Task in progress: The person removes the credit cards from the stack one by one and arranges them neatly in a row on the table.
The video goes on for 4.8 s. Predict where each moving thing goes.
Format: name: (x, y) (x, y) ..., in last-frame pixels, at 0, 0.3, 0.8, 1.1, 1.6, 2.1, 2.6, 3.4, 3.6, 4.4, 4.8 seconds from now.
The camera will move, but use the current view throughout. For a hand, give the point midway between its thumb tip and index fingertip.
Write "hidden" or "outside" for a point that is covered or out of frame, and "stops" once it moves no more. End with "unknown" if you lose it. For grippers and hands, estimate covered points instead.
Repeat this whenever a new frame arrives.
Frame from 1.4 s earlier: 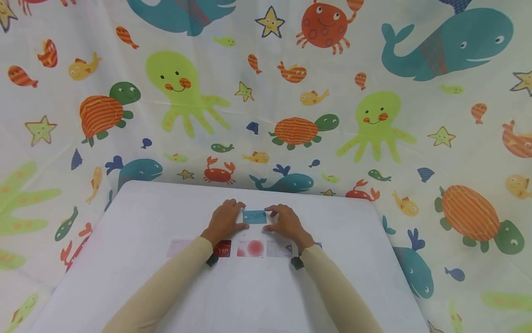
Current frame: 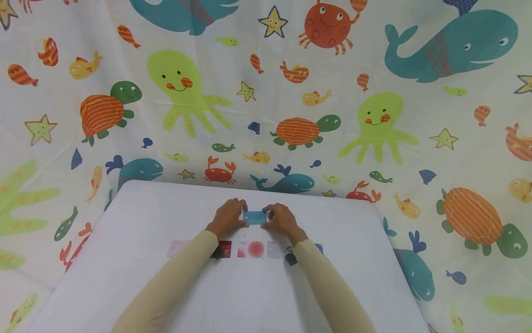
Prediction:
teal credit card: (255, 217) (255, 218) (255, 219) (256, 218) (258, 219) (262, 220) (269, 221) (280, 226) (283, 228) (296, 234) (302, 235)
left hand: (243, 219) (243, 219) (243, 219) (244, 220) (246, 221) (250, 221) (257, 222) (268, 228) (271, 229) (285, 235) (290, 236)
right hand: (257, 218) (257, 218) (257, 220) (257, 220) (259, 219) (263, 221) (270, 222) (282, 228) (285, 230) (298, 236) (305, 238)

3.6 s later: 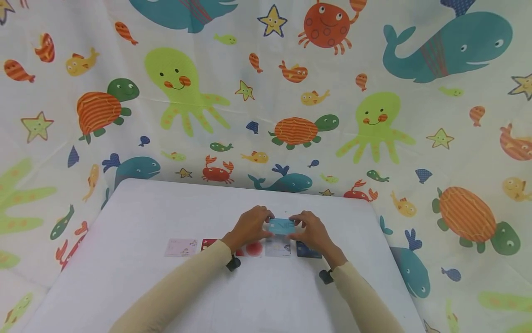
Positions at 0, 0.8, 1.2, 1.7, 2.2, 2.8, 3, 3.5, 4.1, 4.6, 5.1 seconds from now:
teal credit card: (282, 227) (294, 233) (301, 234) (306, 237) (311, 240) (319, 244) (321, 245) (326, 247) (329, 249) (334, 251) (336, 251)
left hand: (270, 228) (283, 234) (289, 235) (295, 238) (301, 241) (308, 245) (309, 246) (314, 248) (318, 249) (321, 251) (323, 252)
right hand: (283, 228) (296, 235) (303, 237) (308, 239) (314, 242) (321, 246) (323, 247) (328, 250) (332, 252) (336, 253) (339, 253)

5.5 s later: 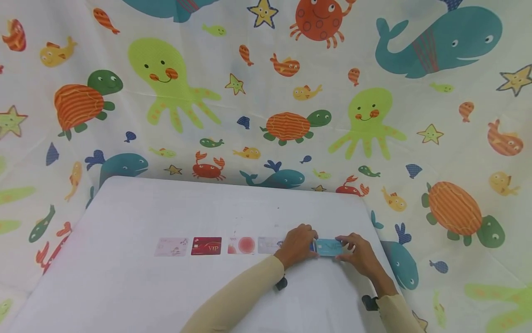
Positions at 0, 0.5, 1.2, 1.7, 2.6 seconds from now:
left hand: (314, 248) (317, 246) (317, 246) (316, 247) (312, 235)
right hand: (331, 248) (334, 248) (335, 248) (334, 249) (332, 237)

